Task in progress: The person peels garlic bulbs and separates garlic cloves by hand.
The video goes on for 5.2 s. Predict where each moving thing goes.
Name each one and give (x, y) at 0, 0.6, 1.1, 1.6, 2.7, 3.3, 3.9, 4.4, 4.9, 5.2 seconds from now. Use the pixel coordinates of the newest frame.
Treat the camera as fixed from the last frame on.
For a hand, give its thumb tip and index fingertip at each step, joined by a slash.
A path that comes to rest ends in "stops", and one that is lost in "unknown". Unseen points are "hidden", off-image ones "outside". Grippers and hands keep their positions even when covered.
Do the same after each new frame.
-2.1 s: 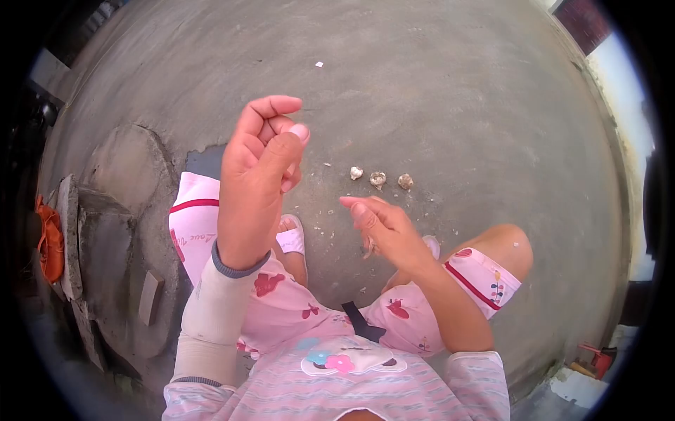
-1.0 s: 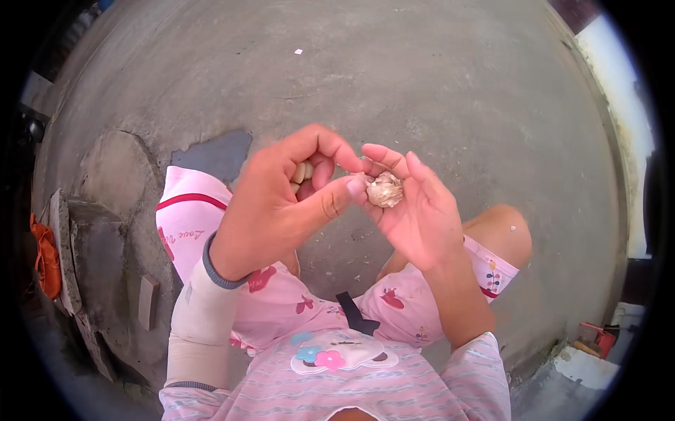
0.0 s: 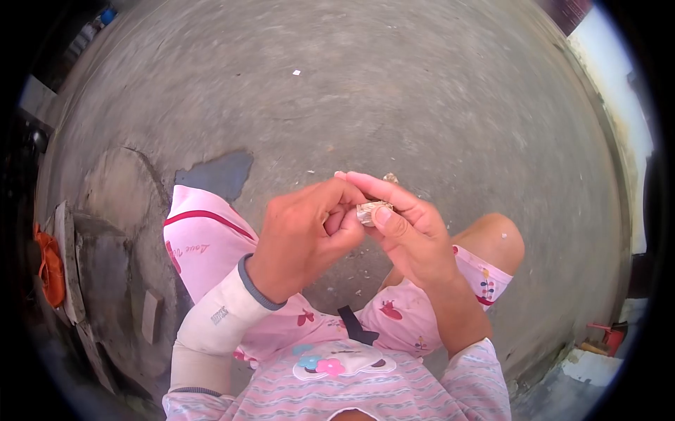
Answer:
partial garlic bulb: (372, 214) (373, 215) (401, 215) (384, 211) (402, 226) (411, 224) (421, 221) (417, 229) (407, 229) (409, 238)
single garlic clove: hidden hidden (375, 199) (372, 193) (383, 204) (388, 206) (394, 207) (375, 207) (371, 211) (394, 193)
left hand: (347, 215)/(355, 204) (349, 197)/(359, 195) (366, 202)/(368, 190) (356, 197)/(358, 191) (337, 182)/(339, 189) (341, 181)/(343, 175) (362, 214)/(364, 201) (362, 213)/(361, 206) (357, 212)/(358, 211) (356, 216)/(356, 217)
right hand: (380, 210)/(352, 178) (375, 218)/(356, 182) (383, 208)/(372, 192) (376, 213)/(372, 184) (389, 211)/(384, 196) (446, 413)/(428, 418) (404, 210)/(395, 199) (384, 212)/(384, 201) (373, 217)/(375, 202) (404, 196)/(381, 183)

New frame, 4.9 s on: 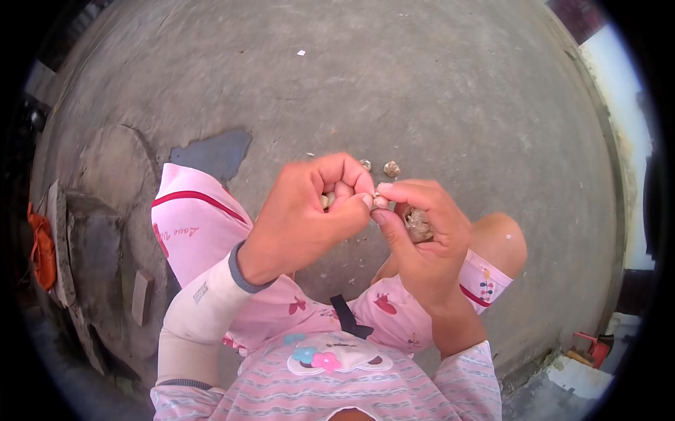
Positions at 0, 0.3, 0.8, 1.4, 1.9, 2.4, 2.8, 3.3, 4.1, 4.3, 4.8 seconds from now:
single garlic clove: (380, 201) (406, 184) (384, 192) (393, 187) (374, 197) (389, 190) (380, 199) (376, 198) (381, 206) (376, 209) (390, 196)
left hand: (364, 202)/(365, 200) (364, 207)/(364, 207) (361, 196)/(363, 185) (365, 192)/(363, 185) (352, 201)/(350, 196) (366, 190)/(368, 188) (358, 199)/(363, 190) (355, 197)/(356, 189) (357, 209)/(365, 199) (354, 209)/(361, 202) (357, 212)/(361, 212)
right hand: (381, 208)/(386, 192) (418, 188)/(393, 171) (389, 201)/(390, 180) (403, 192)/(387, 178) (383, 202)/(382, 186) (396, 195)/(384, 177) (389, 202)/(386, 191) (386, 203)/(382, 193) (390, 205)/(388, 194) (385, 210)/(383, 197) (395, 204)/(394, 190)

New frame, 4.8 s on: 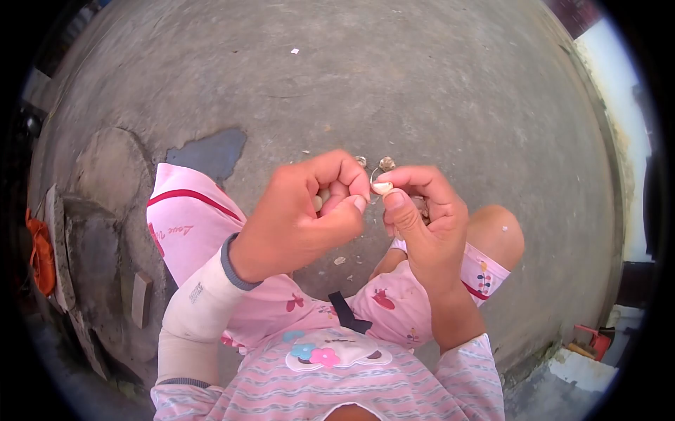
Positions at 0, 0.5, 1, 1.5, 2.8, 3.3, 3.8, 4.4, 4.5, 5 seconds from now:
partial garlic bulb: (421, 212) (419, 210) (418, 211) (419, 212) (416, 214) (401, 229) (414, 214) stops
handful of peeled garlic cloves: (317, 202) (312, 199) (310, 196) (307, 189) stops
left hand: (350, 205)/(354, 205) (358, 192)/(361, 180) (351, 193)/(353, 186) (345, 183)/(347, 176) (351, 194)/(353, 190) (348, 180)/(353, 177) (356, 190)/(358, 179) (358, 190)/(360, 179) (362, 194)/(363, 183) (358, 189)/(360, 177)

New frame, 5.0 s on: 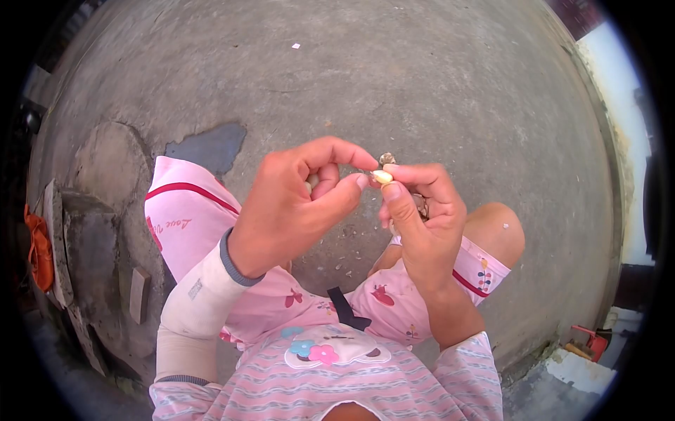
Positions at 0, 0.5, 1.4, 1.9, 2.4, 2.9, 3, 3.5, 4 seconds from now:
left hand: (361, 182)/(363, 170) (353, 187)/(353, 179) (369, 187)/(359, 178) (364, 184)/(362, 178) (359, 192)/(360, 183) (356, 191)/(357, 181) stops

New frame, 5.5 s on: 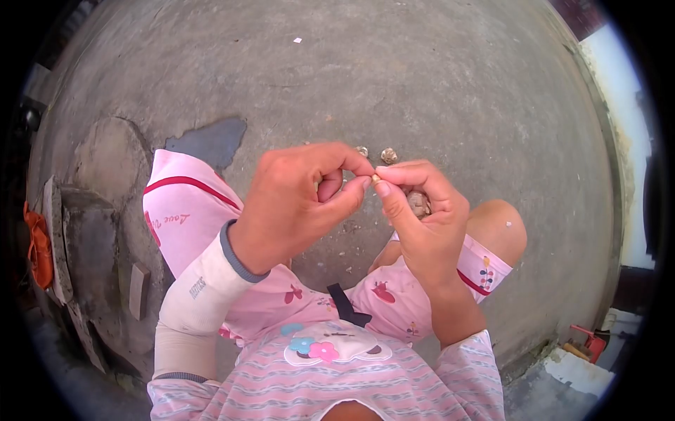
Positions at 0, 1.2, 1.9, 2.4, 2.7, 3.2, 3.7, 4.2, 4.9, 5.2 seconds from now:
partial garlic bulb: (418, 204) (417, 205) (416, 205) (414, 206) (413, 209) (403, 227) (405, 222) (406, 226) (403, 225) (423, 205)
single garlic clove: (376, 179) (377, 178) (376, 179) (373, 180) (368, 182) (381, 177) (373, 169) (384, 171) (383, 170) (394, 170)
left hand: (356, 183)/(360, 171) (363, 181)/(360, 169) (358, 183)/(357, 172) (350, 184)/(350, 180) (347, 183)/(345, 178) (351, 172)/(341, 169) (357, 169)/(350, 162) (360, 168)/(353, 168) (370, 179)/(361, 168) (365, 173)/(358, 173)
right hand: (381, 184)/(383, 174) (380, 189)/(381, 171) (379, 191)/(380, 171) (377, 188)/(377, 175) (378, 193)/(377, 180) (389, 180)/(376, 168) (390, 179)/(376, 170) (398, 177)/(378, 166) (390, 178)/(385, 157) (395, 178)/(390, 157)

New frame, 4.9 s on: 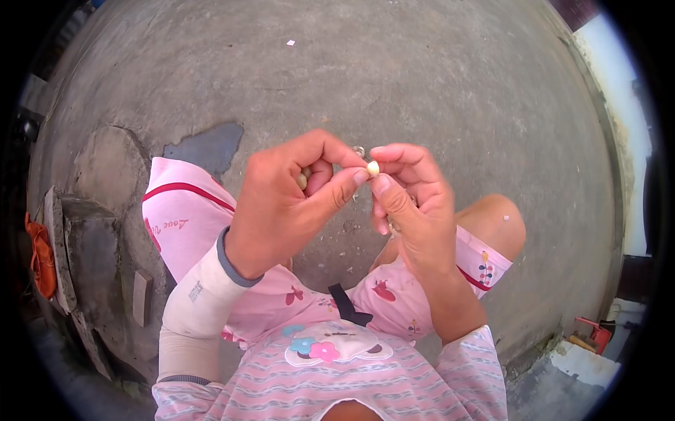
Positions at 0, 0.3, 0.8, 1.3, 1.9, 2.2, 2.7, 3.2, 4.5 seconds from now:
partial garlic bulb: (395, 222) (415, 202) (403, 221) (411, 200) (408, 202) (401, 223) (417, 200) (395, 184) (381, 181)
single garlic clove: (373, 168) (384, 168) (380, 171) (375, 174) (369, 179) (375, 174) (352, 172) hidden hidden
handful of peeled garlic cloves: (303, 179) (302, 180) (304, 183) (307, 184) (299, 169) (294, 162) (341, 195) (316, 192) hidden
left hand: (361, 177)/(352, 167) (355, 172)/(348, 173) (356, 181)/(354, 167) (354, 181)/(354, 169) (340, 177)/(335, 175) (330, 152)/(329, 154) (349, 140)/(379, 170) (340, 137)/(365, 161) (354, 196)/(365, 179)
right hand: (381, 176)/(375, 155) (385, 176)/(380, 155) (386, 177)/(376, 160) (379, 179)/(371, 164) (376, 184)/(364, 168) (390, 174)/(373, 157) (388, 171)/(374, 167) (413, 160)/(389, 140) (380, 200)/(364, 148)

